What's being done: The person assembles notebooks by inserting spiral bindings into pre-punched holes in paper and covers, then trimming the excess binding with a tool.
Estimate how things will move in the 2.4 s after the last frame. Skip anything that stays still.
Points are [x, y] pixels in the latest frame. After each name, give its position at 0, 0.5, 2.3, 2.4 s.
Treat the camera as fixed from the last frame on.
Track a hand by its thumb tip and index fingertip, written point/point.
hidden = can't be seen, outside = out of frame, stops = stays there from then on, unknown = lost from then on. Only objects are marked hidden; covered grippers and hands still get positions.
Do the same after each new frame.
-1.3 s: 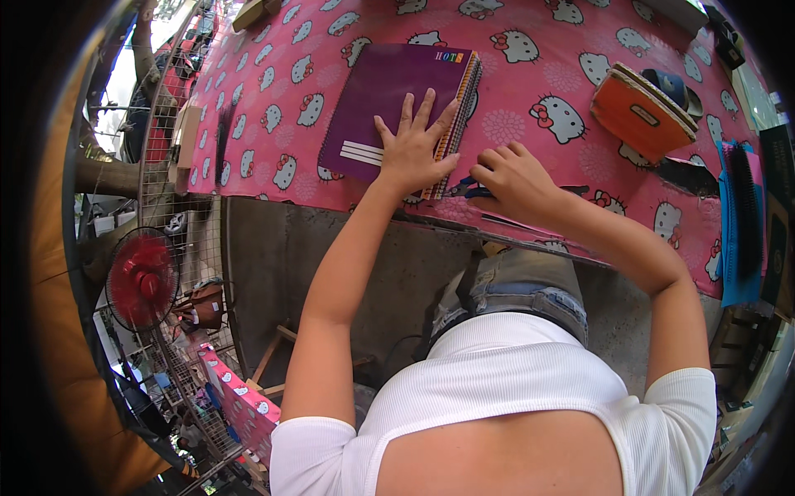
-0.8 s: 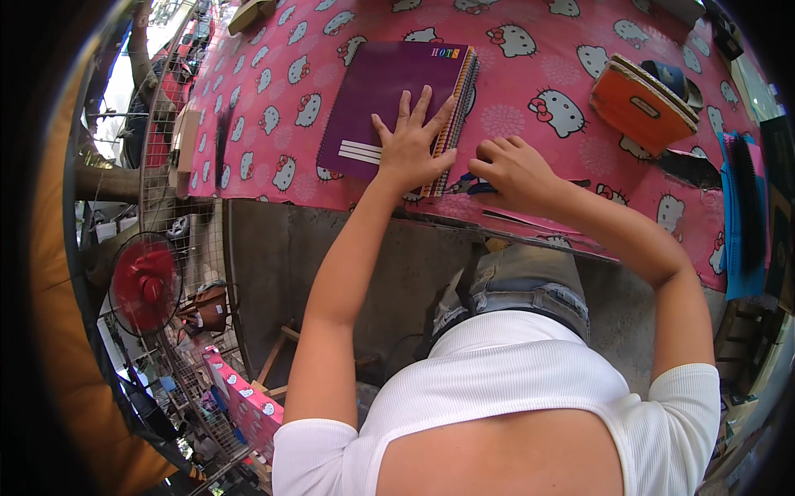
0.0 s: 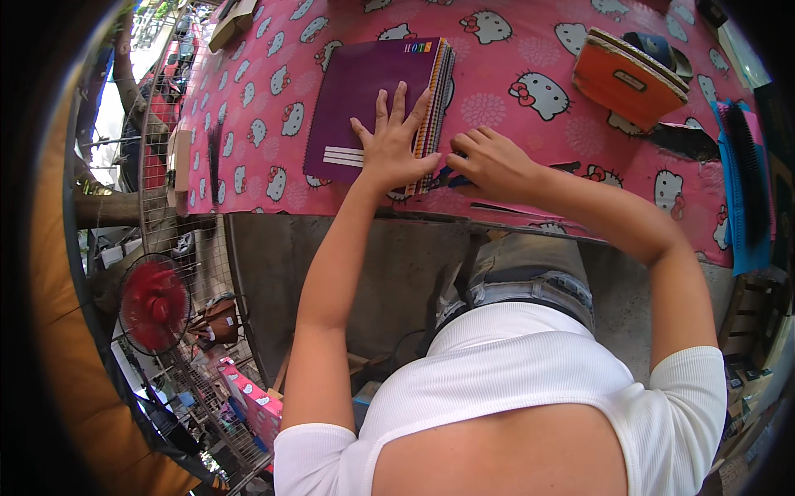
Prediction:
right hand: [463, 189]/[451, 160] [464, 191]/[453, 164] [449, 200]/[462, 181] [451, 201]/[461, 179]

